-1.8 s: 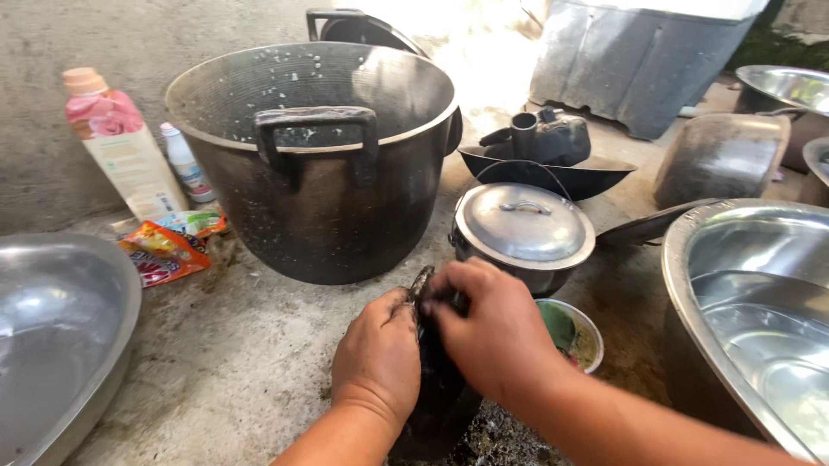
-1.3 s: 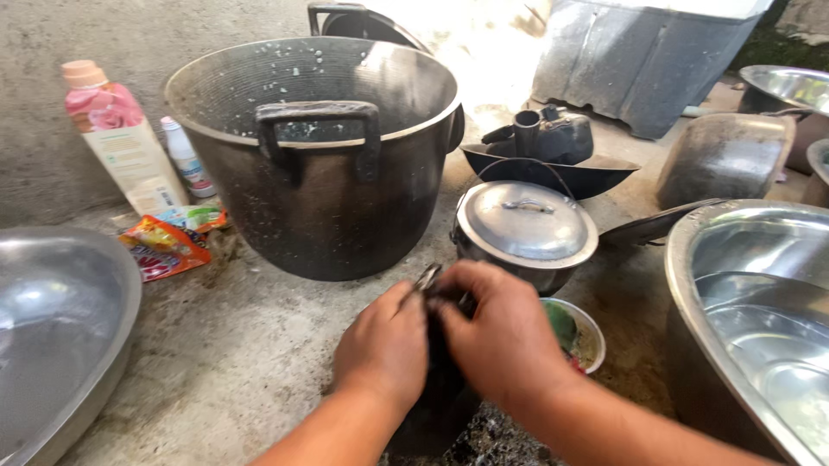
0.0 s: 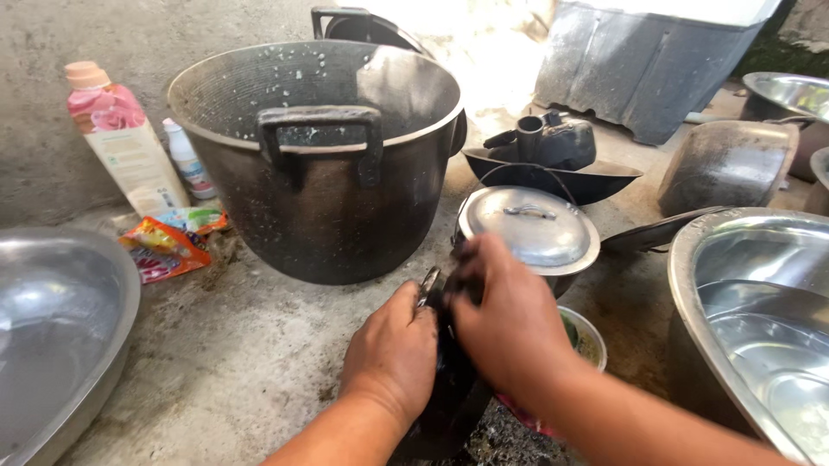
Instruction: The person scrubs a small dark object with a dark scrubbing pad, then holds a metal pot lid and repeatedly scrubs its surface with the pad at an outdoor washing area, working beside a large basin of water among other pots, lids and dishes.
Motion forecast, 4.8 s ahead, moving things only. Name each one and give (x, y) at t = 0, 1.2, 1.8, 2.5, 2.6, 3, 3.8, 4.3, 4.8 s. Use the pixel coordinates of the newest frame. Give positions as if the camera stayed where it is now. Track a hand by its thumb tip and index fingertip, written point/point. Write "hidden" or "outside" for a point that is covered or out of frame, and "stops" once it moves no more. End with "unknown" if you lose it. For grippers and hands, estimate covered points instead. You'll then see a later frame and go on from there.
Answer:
small soot-blackened pot: (448, 386) (446, 392) (458, 379) (453, 376) (452, 366) (454, 365) (457, 375) (457, 377) (423, 389)
dark scrubbing pad: (466, 287) (480, 335) (492, 306) (507, 345) (512, 341) (525, 361) (526, 342) (512, 343) (472, 321)
left hand: (424, 310)/(413, 291) (439, 306)/(430, 321) (441, 302)/(432, 320) (441, 295)/(430, 312) (439, 294)/(430, 315) (440, 290)/(430, 310) (437, 306)/(428, 321) (435, 310)/(422, 327) (414, 302)/(423, 321)
right hand: (456, 298)/(469, 251) (472, 349)/(476, 305) (475, 303)/(485, 292) (472, 325)/(485, 312) (483, 330)/(491, 311) (501, 364)/(506, 356) (512, 343)/(512, 339) (497, 347)/(505, 341) (453, 317)/(466, 311)

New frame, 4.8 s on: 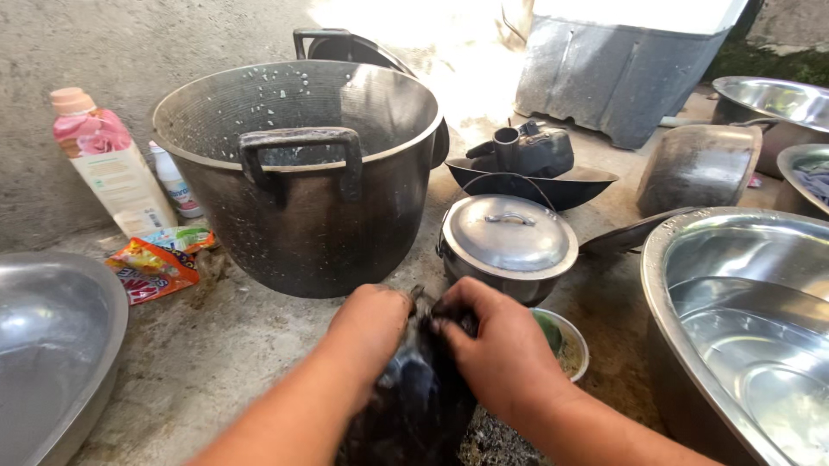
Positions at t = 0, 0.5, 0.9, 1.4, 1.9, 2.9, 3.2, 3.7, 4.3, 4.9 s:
small soot-blackened pot: (414, 388) (457, 395) (459, 391) (471, 392) (469, 387) (453, 391) (452, 390) (462, 388) (456, 380) (423, 396)
dark scrubbing pad: (460, 321) (474, 308) (468, 302) (483, 309) (494, 311) (490, 330) (489, 324) (502, 322) (516, 342) (493, 330)
left hand: (404, 305)/(414, 323) (423, 312)/(429, 331) (417, 293)/(423, 359) (438, 302)/(442, 363) (440, 316)/(438, 350) (432, 310)/(429, 347) (429, 310)/(430, 352) (433, 316)/(428, 351) (426, 310)/(421, 351) (402, 306)/(397, 305)
right hand: (442, 318)/(454, 312) (453, 311)/(465, 306) (462, 315)/(470, 301) (470, 312)/(476, 300) (469, 316)/(481, 308) (477, 328)/(485, 311) (469, 322)/(484, 319) (494, 329)/(501, 323) (492, 338)/(500, 346) (474, 341)/(476, 334)

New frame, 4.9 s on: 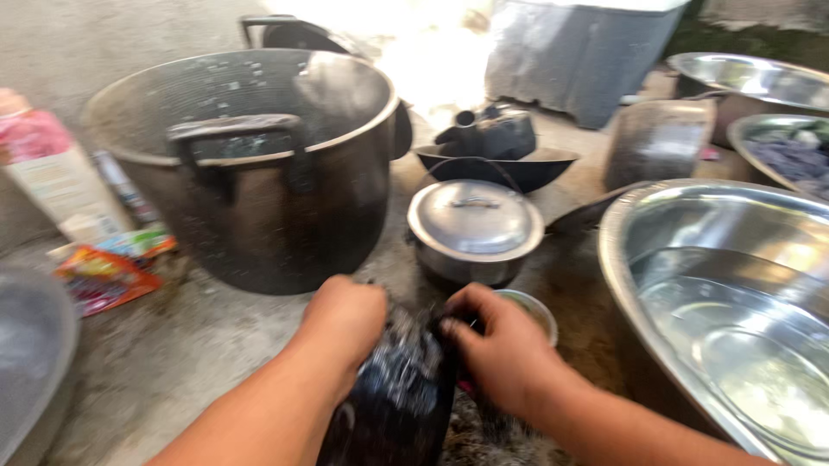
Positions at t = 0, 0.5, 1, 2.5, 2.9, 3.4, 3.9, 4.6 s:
small soot-blackened pot: (398, 392) (437, 391) (428, 390) (425, 397) (414, 411) (409, 407) (426, 396) (428, 396)
dark scrubbing pad: (464, 321) (483, 329) (458, 343) (431, 312) (421, 339) (426, 339) (436, 323) (453, 322)
left hand: (371, 303)/(368, 302) (405, 303)/(398, 324) (398, 307)/(393, 313) (385, 304)/(393, 349) (373, 297)/(385, 356) (369, 310)/(368, 369) (391, 324)/(392, 363) (399, 326)/(393, 382)
right hand: (446, 333)/(448, 326) (459, 336)/(473, 333) (442, 340)/(454, 327) (415, 317)/(426, 311) (406, 352)/(410, 332) (403, 342)/(413, 339) (410, 335)/(420, 339) (436, 331)/(442, 323)

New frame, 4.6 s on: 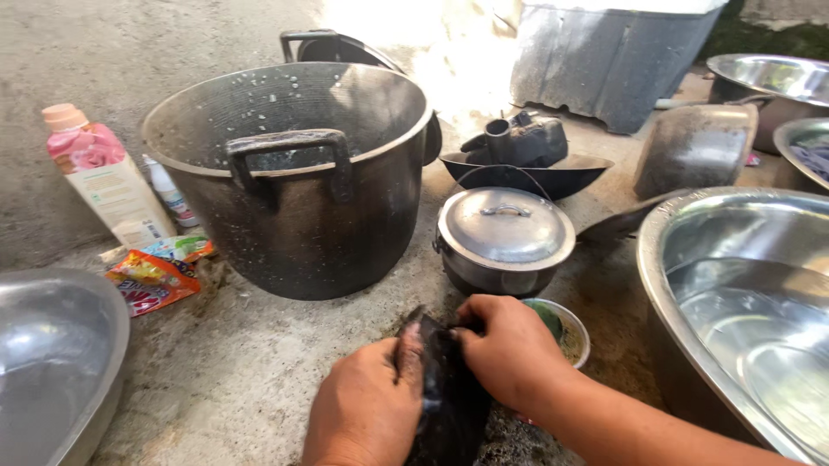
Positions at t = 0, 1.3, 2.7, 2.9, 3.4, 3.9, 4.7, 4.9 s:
small soot-blackened pot: (448, 397) (444, 395) (446, 392) (442, 392) (449, 389) (462, 399) (463, 408) (467, 393)
dark scrubbing pad: (471, 325) (474, 344) (492, 331) (485, 363) (492, 321) (487, 307) (466, 319) (468, 293)
left hand: (419, 329)/(413, 384) (415, 327)/(409, 375) (421, 330)/(415, 363) (427, 328)/(418, 359) (426, 325)/(423, 364) (427, 320)/(428, 344) (420, 317)/(420, 357) (420, 320)/(422, 364)
right hand: (454, 333)/(460, 325) (462, 356)/(465, 336) (471, 330)/(484, 327) (467, 357)/(475, 336) (468, 327)/(477, 323) (472, 309)/(479, 304) (453, 330)/(451, 315) (452, 299)/(454, 295)

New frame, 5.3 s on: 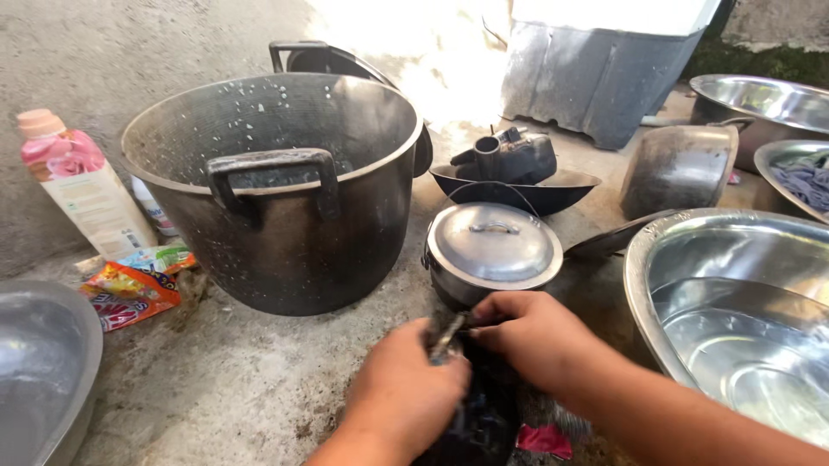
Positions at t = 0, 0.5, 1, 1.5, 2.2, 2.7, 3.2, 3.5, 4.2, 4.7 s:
small soot-blackened pot: (475, 408) (394, 375) (399, 361) stops
dark scrubbing pad: (482, 322) (515, 364) (588, 292) (643, 254) (662, 253) (710, 290) (766, 333) hidden hidden hidden
round metal pot lid with blackened rim: (613, 237) (613, 237) (613, 237) (613, 237) (657, 223) (715, 152) (755, 258) (763, 352) (732, 389) (746, 350)
left hand: (454, 357)/(441, 353) (510, 395)/(517, 366) (595, 305)/(582, 290) (653, 257)/(638, 256) (642, 236)/(623, 241) (661, 173)/(647, 182) (736, 289)/(723, 280) (782, 410)/(696, 356) (775, 461)/(706, 411) (684, 329)/(647, 291)
right hand: (467, 335)/(465, 333) (511, 352)/(500, 359) (587, 295)/(564, 303) (649, 253)/(627, 264) (657, 222)/(644, 227) (677, 201)/(648, 212) (767, 305)/(738, 304) (752, 408)/(731, 405) (750, 460)/(736, 460) (804, 418)/(799, 423)

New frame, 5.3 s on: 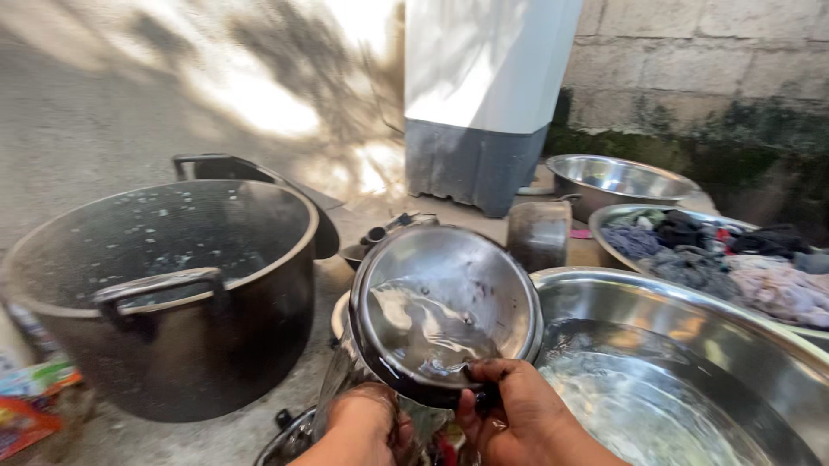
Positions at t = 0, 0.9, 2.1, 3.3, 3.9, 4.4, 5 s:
small soot-blackened pot: (298, 447) (298, 447) (298, 447) outside outside (384, 430) (363, 437)
round metal pot lid with blackened rim: (444, 313) (618, 337) (615, 418) (390, 365) (366, 324) (370, 253) (406, 292)
left hand: (379, 389)/(387, 393) (578, 386)/(564, 384) (617, 420)/(567, 351) (402, 457)/(384, 424) (361, 437)/(364, 419) (345, 359)/(352, 375) (359, 410)/(352, 368)
right hand: (473, 363)/(470, 365) (614, 388)/(605, 394) outside (425, 406)/(421, 401) (397, 371)/(394, 369) (394, 313)/(392, 310) (432, 331)/(427, 338)

